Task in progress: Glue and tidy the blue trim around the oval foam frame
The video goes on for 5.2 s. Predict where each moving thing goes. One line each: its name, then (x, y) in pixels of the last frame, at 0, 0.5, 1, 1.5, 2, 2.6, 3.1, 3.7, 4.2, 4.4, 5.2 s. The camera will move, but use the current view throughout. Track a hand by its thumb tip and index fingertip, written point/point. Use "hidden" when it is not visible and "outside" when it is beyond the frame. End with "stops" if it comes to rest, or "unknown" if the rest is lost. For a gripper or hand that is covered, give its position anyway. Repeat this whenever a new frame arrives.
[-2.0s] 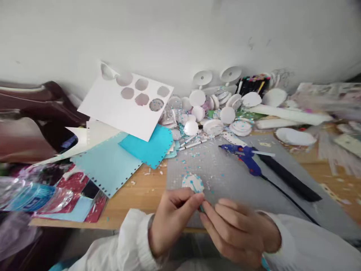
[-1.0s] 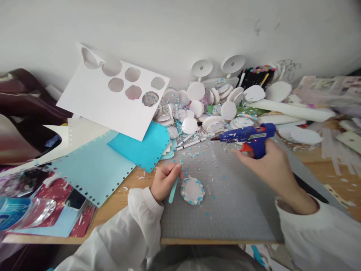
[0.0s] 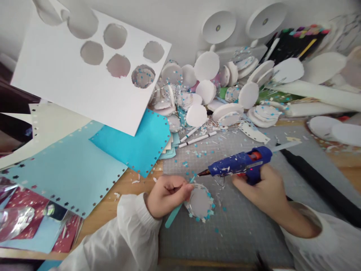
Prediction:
blue hot glue gun: (244, 163) (242, 162) (242, 163) (242, 163) (248, 159) (269, 159) stops
teal tweezers: (178, 206) (177, 207) (177, 207) (177, 207) (177, 211) (179, 262) outside (261, 174) (234, 174) (231, 177) (228, 179)
tiny blue paper cutout: (195, 176) (195, 177) (194, 177) (194, 177) (193, 178) hidden hidden (216, 181) (204, 188) (202, 192) (201, 195)
left hand: (197, 185)/(186, 204) (196, 185)/(186, 205) (197, 185)/(185, 205) (197, 185)/(186, 204) (197, 187)/(185, 204) (188, 212)/(194, 239) (234, 237)/outside (191, 186)/(185, 204) (194, 201)/(193, 198) (195, 200)/(193, 206) (196, 201)/(194, 208)
right hand: (237, 172)/(247, 180) (236, 172)/(246, 179) (237, 173)/(247, 180) (237, 173)/(248, 181) (237, 164)/(246, 161) (282, 179)/(296, 171) outside (241, 175)/(243, 175) (224, 177)/(223, 178) (219, 182)/(218, 183) (217, 184)/(216, 185)

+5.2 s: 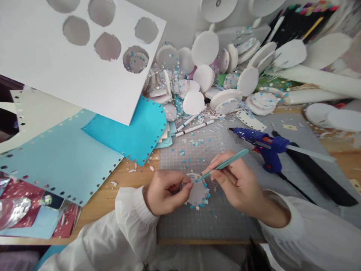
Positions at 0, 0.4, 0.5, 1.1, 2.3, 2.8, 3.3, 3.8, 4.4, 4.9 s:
teal tweezers: (223, 164) (216, 160) (215, 161) (212, 163) (213, 164) (217, 160) (261, 150) (241, 158) (223, 169) (235, 158)
left hand: (191, 186)/(189, 193) (192, 187)/(189, 195) (193, 187)/(189, 195) (195, 190)/(190, 198) (194, 188)/(189, 197) (194, 189)/(189, 199) (191, 183)/(186, 192) (191, 183)/(189, 178) (188, 181)/(188, 169) (174, 166)/(171, 174)
right hand: (212, 169)/(211, 170) (210, 162)/(211, 164) (209, 162)/(210, 164) (204, 165)/(207, 167) (205, 167)/(208, 169) (211, 161)/(210, 163) (248, 154)/(250, 149) (230, 162)/(227, 158) (217, 175)/(211, 171) (229, 165)/(221, 159)

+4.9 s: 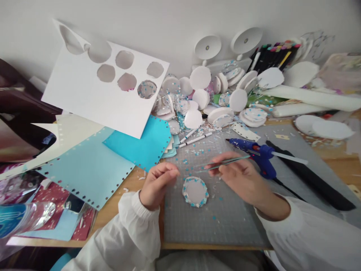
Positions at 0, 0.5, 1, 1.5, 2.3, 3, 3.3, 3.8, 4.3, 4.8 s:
teal tweezers: (226, 162) (242, 151) (231, 158) (241, 149) (241, 154) (221, 172) (247, 155) (220, 175) (237, 161) (233, 154)
oval foam frame with blue trim: (195, 192) (195, 192) (195, 192) (196, 190) (195, 185) (192, 182) (189, 177) (192, 182) (196, 192) (198, 193)
left hand: (178, 169)/(176, 177) (183, 172)/(179, 176) (201, 218)/(193, 170) (199, 213)/(195, 180) (199, 216)/(199, 171) (192, 204)/(188, 169) (190, 197)/(184, 166) (195, 204)/(189, 168) (198, 209)/(201, 179) (199, 221)/(201, 175)
right hand: (221, 167)/(215, 163) (240, 151)/(236, 151) (230, 156)/(227, 160) (235, 150)/(238, 149) (230, 154)/(235, 152) (207, 179)/(210, 187) (231, 158)/(234, 169) (204, 185)/(209, 193) (249, 141)/(240, 156) (224, 154)/(224, 152)

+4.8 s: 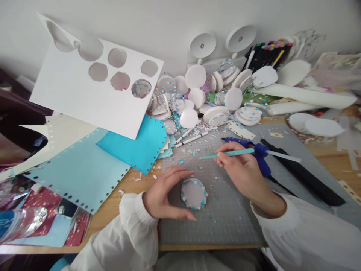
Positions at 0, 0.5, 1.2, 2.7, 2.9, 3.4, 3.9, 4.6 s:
teal tweezers: (228, 154) (217, 158) (202, 161) (212, 160) (210, 162) (207, 164) (210, 165) (209, 167)
left hand: (195, 222)/(196, 175) (160, 165)/(163, 178) (164, 177)/(161, 188) (171, 169)/(177, 162) (182, 170)/(183, 159) (179, 168)/(183, 167) (180, 170)/(182, 170) (181, 171)/(184, 171)
right hand: (220, 154)/(219, 152) (208, 160)/(209, 158) (194, 161)/(193, 161) (204, 160)/(208, 161) (200, 163)/(203, 163) (199, 165)/(202, 165) (201, 166)/(203, 165) (200, 168)/(202, 168)

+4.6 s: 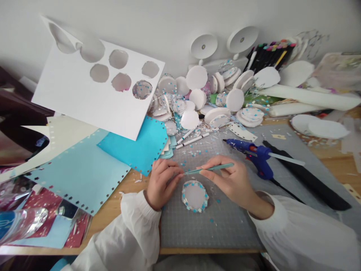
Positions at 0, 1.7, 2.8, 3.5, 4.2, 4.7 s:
blue hot glue gun: (254, 151) (254, 151) (256, 136) (234, 157) stops
teal tweezers: (210, 169) (217, 241) (171, 194) (174, 188) stops
left hand: (182, 173)/(184, 173) outside (185, 171)/(182, 183) (187, 175)/(182, 189) stops
right hand: (201, 170)/(203, 170) outside (237, 153)/(255, 155) (228, 167)/(239, 174) (229, 167)/(239, 174) (229, 167)/(241, 176)

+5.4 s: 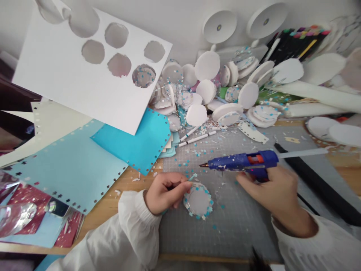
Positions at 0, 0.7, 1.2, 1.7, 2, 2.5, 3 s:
blue hot glue gun: (248, 162) (276, 164) (280, 166) stops
teal tweezers: (178, 193) (174, 243) outside outside (266, 181) (232, 168) (225, 169)
tiny blue paper cutout: (195, 175) hidden hidden hidden hidden (206, 184) (205, 186)
left hand: (196, 183)/(188, 197) (188, 202)/(191, 219) (216, 219)/(224, 231) (221, 203)/(219, 226) (199, 215)/(190, 199) (199, 190)/(194, 196) (198, 190)/(194, 197)
right hand: (240, 169)/(248, 173) (267, 173)/(278, 173) (281, 261)/outside (227, 248)/(210, 239) (233, 176)/(238, 179) (223, 167)/(224, 169) (216, 169)/(218, 172)

